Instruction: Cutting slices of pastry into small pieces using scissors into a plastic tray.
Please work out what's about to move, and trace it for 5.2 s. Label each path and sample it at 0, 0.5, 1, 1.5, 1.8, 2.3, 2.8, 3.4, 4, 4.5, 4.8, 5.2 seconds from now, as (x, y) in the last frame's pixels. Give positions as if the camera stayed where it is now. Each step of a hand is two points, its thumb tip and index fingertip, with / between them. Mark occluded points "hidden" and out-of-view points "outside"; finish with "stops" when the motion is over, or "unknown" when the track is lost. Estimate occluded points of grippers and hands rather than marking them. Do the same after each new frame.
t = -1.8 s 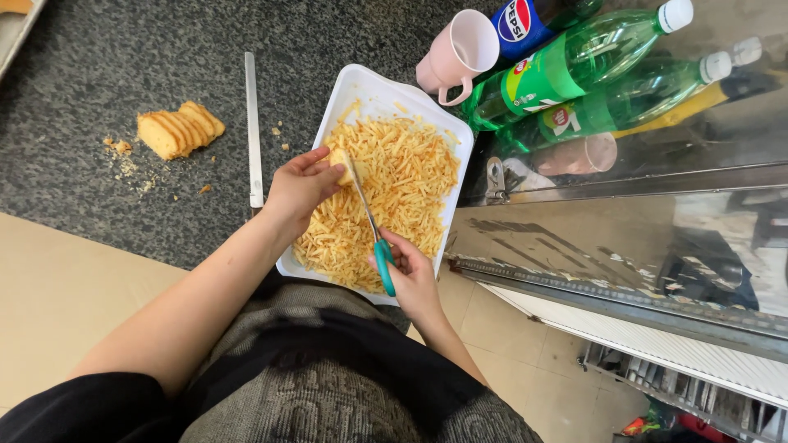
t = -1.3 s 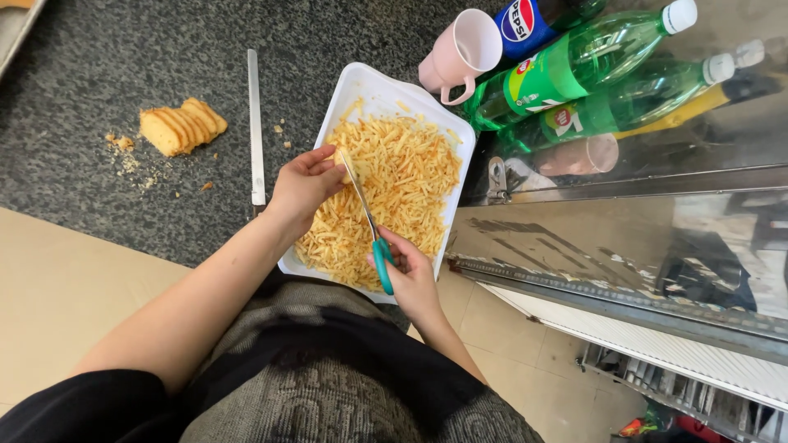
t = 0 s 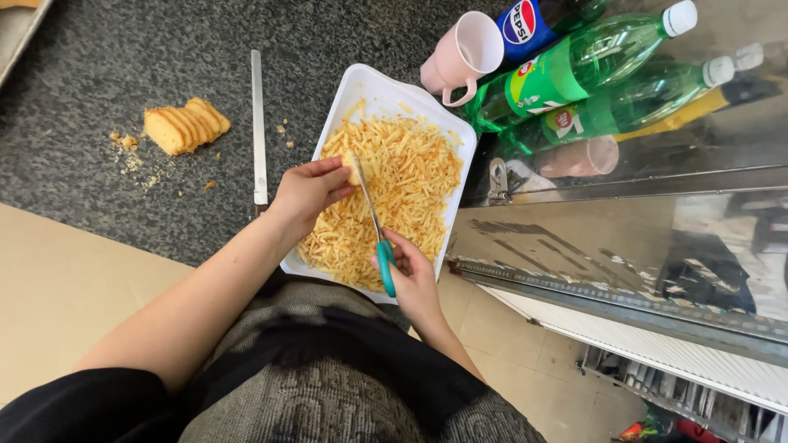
teal-handled scissors: (378, 229) (373, 227) (371, 225) (371, 224) (372, 228) (373, 228) (378, 223) (382, 229) (374, 228) (395, 234) (378, 230) (358, 227)
yellow pastry slice: (351, 170) (353, 170) (348, 170) (349, 170) (347, 169) (345, 171) (347, 160) (332, 168) hidden hidden hidden hidden
yellow pastry slice: (161, 133) (161, 133) (161, 133) (161, 133) (161, 133) (161, 133) (161, 133) (161, 133) (161, 133) (161, 133) (172, 115) (160, 108)
left hand: (346, 171)/(346, 166) (348, 172)/(348, 167) (346, 171)/(348, 165) (346, 171)/(347, 166) (344, 169)/(346, 164) (346, 172)/(348, 169) (344, 168)/(347, 161) (331, 175)/(331, 165) (314, 196)/(313, 169) (228, 162)/(223, 134) (160, 127)/(136, 75) (154, 124)/(139, 69)
right hand: (372, 261)/(383, 231) (369, 260)/(379, 230) (366, 259)/(376, 230) (367, 259)/(377, 230) (368, 260)/(377, 231) (369, 260)/(379, 231) (383, 260)/(389, 227) (390, 264)/(395, 229) (381, 254)/(371, 240) (407, 255)/(377, 231) (376, 255)/(365, 228) (354, 245)/(348, 234)

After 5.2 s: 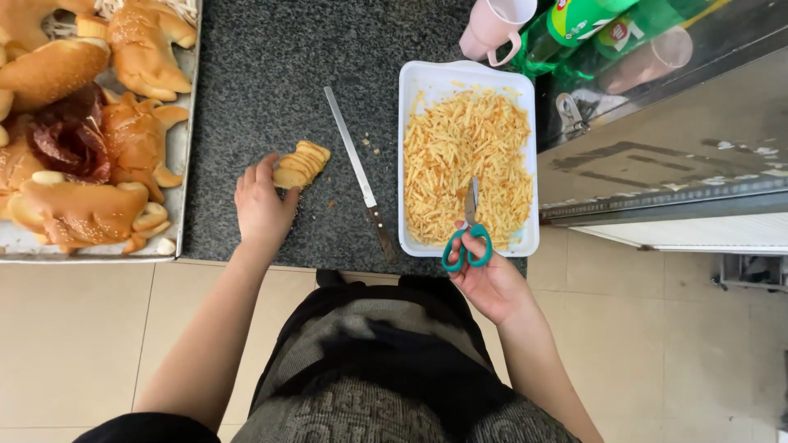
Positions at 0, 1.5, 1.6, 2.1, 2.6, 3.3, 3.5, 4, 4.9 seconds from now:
teal-handled scissors: (470, 220) (480, 204) (479, 199) (483, 201) (489, 206) (495, 207) (494, 204) (489, 205) (483, 204)
yellow pastry slice: (288, 178) (495, 137) (501, 138) (499, 149) (507, 153) (511, 160) (517, 161) stops
left hand: (294, 190)/(274, 155) (429, 143)/(432, 144) (429, 140)/(432, 141) (425, 147)/(427, 148) (428, 150)/(429, 151) (431, 153)/(432, 156) (436, 156)/(438, 159) stops
right hand: (471, 239)/(463, 229) (480, 236)/(477, 207) (486, 232)/(479, 205) (500, 226)/(477, 204) (510, 226)/(484, 216) (512, 224)/(492, 224) (508, 226)/(490, 213) (502, 228)/(484, 214) (498, 228)/(477, 212)

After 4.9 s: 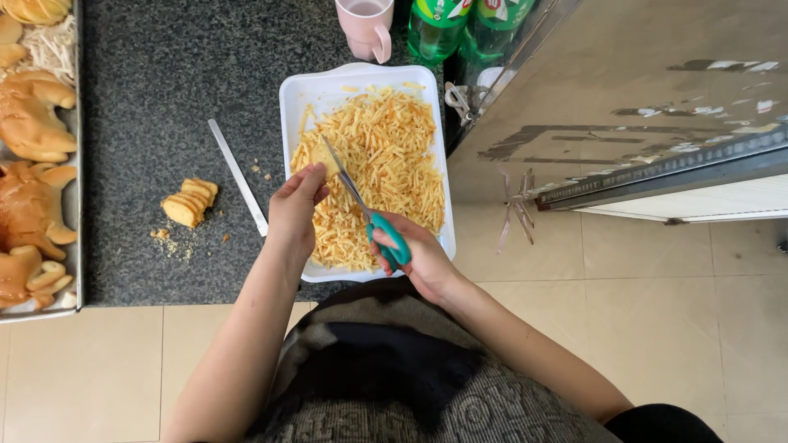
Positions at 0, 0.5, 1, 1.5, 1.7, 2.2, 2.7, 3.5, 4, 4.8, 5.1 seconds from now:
right hand: (379, 231)/(367, 218) (375, 236)/(363, 218) (374, 234)/(363, 217) (374, 235)/(363, 224) (371, 244)/(363, 221) stops

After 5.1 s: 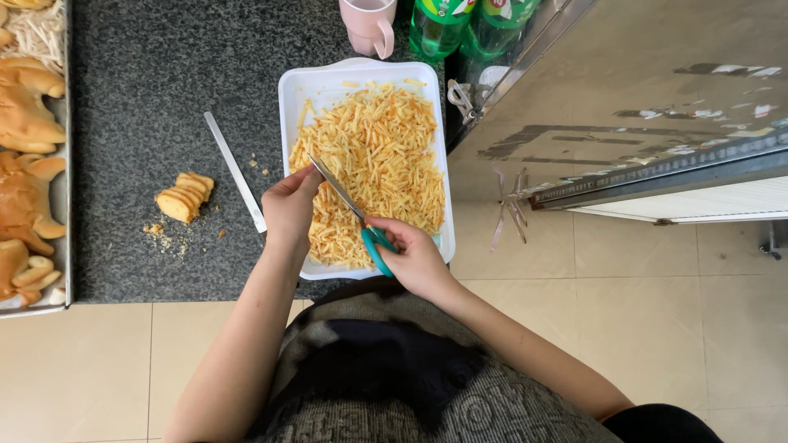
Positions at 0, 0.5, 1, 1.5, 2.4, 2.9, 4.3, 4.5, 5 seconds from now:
teal-handled scissors: (358, 215) (366, 211) (372, 207) (371, 208) (375, 213) (376, 212) (371, 210) stops
yellow pastry slice: (172, 207) (172, 207) (172, 207) (172, 207) (177, 203) (174, 206) (255, 182) (288, 172) (316, 168)
left hand: (317, 174)/(319, 169) (319, 174)/(315, 166) (315, 188)/(311, 182) (306, 200)/(295, 184) (201, 206)/(165, 196) (204, 211)/(159, 188) (260, 183)/(271, 183) (295, 169)/(305, 171) (318, 167)/(324, 168)
right hand: (368, 246)/(364, 223) (371, 241)/(370, 218) (378, 236)/(376, 217) (376, 237)/(375, 219) (379, 240)/(379, 221) (383, 239)/(381, 220) (380, 235)/(374, 215) (382, 235)/(371, 220) (380, 242)/(373, 228)

